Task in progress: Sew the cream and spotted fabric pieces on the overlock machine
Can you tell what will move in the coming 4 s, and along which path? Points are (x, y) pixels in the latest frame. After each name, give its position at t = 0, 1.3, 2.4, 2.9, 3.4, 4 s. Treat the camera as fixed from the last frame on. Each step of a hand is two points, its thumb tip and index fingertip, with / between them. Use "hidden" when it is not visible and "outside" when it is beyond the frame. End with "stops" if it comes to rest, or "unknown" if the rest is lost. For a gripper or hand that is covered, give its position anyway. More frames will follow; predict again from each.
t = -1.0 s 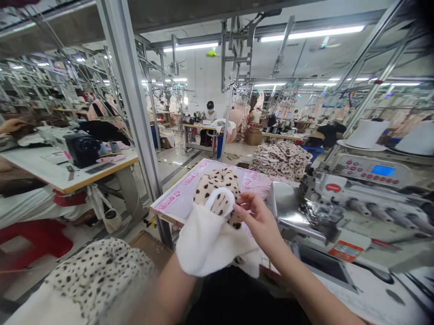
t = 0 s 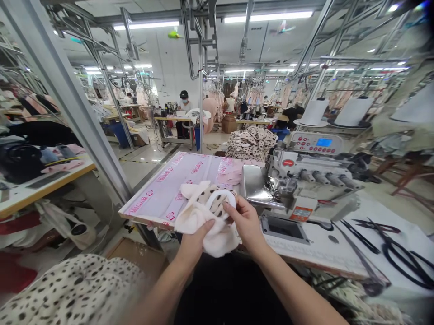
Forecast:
spotted fabric piece with white-rimmed ears: (209, 215) (230, 235) (182, 188) (232, 223) (241, 240) (232, 236)
left hand: (213, 219)/(205, 200) (211, 225)/(208, 214) (185, 227)/(204, 213) (209, 213)/(213, 215) (198, 209)/(209, 212) (217, 177)/(217, 176)
right hand: (225, 203)/(227, 208) (270, 255)/(272, 260) unknown

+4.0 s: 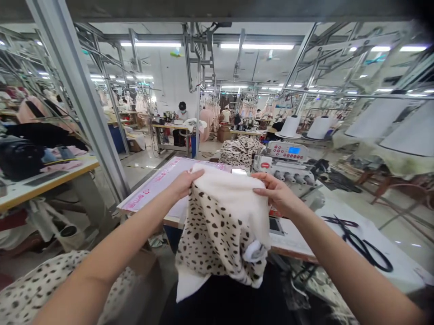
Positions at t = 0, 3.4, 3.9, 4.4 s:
spotted fabric piece with white-rimmed ears: (220, 230) (203, 212) stops

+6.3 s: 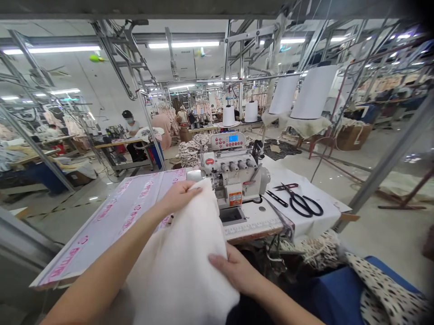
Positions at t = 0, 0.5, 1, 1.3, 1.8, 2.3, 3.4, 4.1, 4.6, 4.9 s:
cream fleece fabric piece: (186, 266) (192, 243) (195, 239) (198, 240) (196, 241) (197, 239) (197, 230) (195, 230) (198, 227) (193, 228)
left hand: (201, 192)/(198, 198) (207, 193)/(204, 198) (207, 193)/(206, 193) (207, 193)/(207, 194) (205, 191)/(206, 192) (204, 188)/(205, 190) (202, 188)/(200, 191) (201, 186)/(198, 184) (199, 188)/(194, 193) (198, 184)/(193, 187)
right hand: (210, 261)/(202, 255) (210, 250)/(217, 259) (211, 252)/(212, 259) (223, 205)/(220, 203) (216, 192)/(217, 195) (219, 192)/(217, 193) (223, 238)/(237, 249) (218, 227)/(230, 232) (221, 238)/(233, 246) (219, 228)/(229, 236)

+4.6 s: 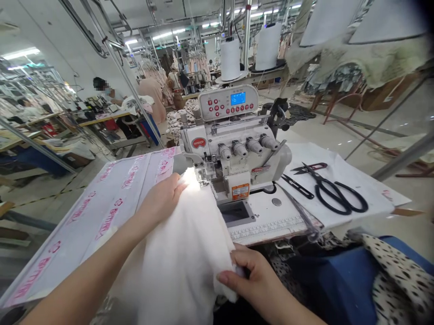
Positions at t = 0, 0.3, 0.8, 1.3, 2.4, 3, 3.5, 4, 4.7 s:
spotted fabric piece with white-rimmed ears: (221, 290) (222, 289) (218, 285) (213, 294) (128, 301) (69, 302) hidden hidden hidden
cream fleece fabric piece: (182, 253) (174, 252) (169, 245) (167, 248) (162, 237) (135, 262) (140, 283) (140, 282) (151, 279)
left hand: (184, 184)/(178, 190) (184, 176)/(179, 179) (181, 160)/(178, 157) (173, 199)/(166, 174) (91, 233)/(108, 225) (45, 254)/(69, 223) outside/(156, 324) outside outside
right hand: (217, 273)/(236, 285) (214, 255)/(229, 265) (208, 228)/(212, 236) (215, 240)/(216, 219) (152, 320)/(159, 290) outside outside outside outside

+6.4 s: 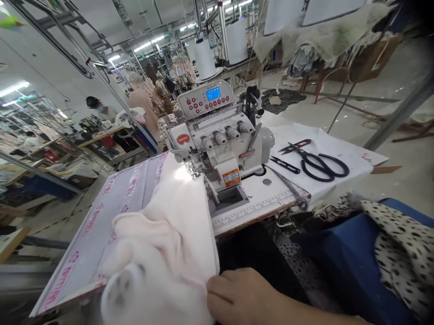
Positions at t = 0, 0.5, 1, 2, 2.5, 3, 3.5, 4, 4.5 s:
spotted fabric piece with white-rimmed ears: (123, 285) hidden hidden hidden (196, 273) (182, 259) (168, 246) (174, 243) (178, 261)
cream fleece fabric piece: (170, 239) (174, 240) (177, 232) (176, 228) (176, 220) (172, 208) (166, 195) (168, 189) (163, 193)
right hand: (213, 300)/(216, 310) (212, 304)/(220, 307) (213, 274)/(221, 285) (217, 261)/(221, 266) (222, 240)/(218, 243) (216, 208)/(209, 217) (208, 189)/(199, 190) (198, 216)/(196, 208) (198, 215)/(196, 212)

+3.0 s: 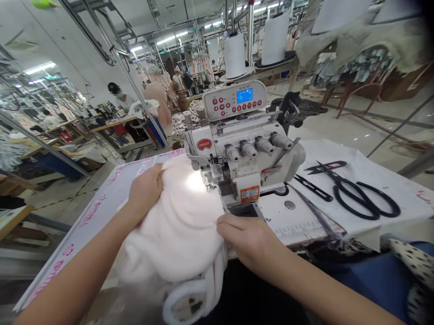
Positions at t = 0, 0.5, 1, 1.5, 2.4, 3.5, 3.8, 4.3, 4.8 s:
spotted fabric piece with white-rimmed ears: (186, 293) (171, 273) (180, 272) (183, 298) (186, 287) (182, 275) outside outside (195, 286)
cream fleece fabric piece: (180, 221) (176, 206) (180, 201) (173, 204) (180, 193) (171, 198) (160, 226) (168, 228) (167, 204)
left hand: (160, 174)/(163, 171) (168, 159)/(168, 154) (164, 225)/(173, 214) (193, 232)/(204, 224) (198, 222)/(216, 211) (115, 228)/(126, 207) (164, 301)/(154, 318) (193, 281)/(204, 268) (192, 236)/(204, 219)
right hand: (234, 234)/(225, 243) (225, 208)/(215, 207) (212, 241)/(208, 228) (209, 235)/(207, 231) (223, 240)/(226, 246) (203, 261)/(195, 255) (181, 246)/(175, 228) (206, 256)/(214, 275) (212, 248)/(208, 245)

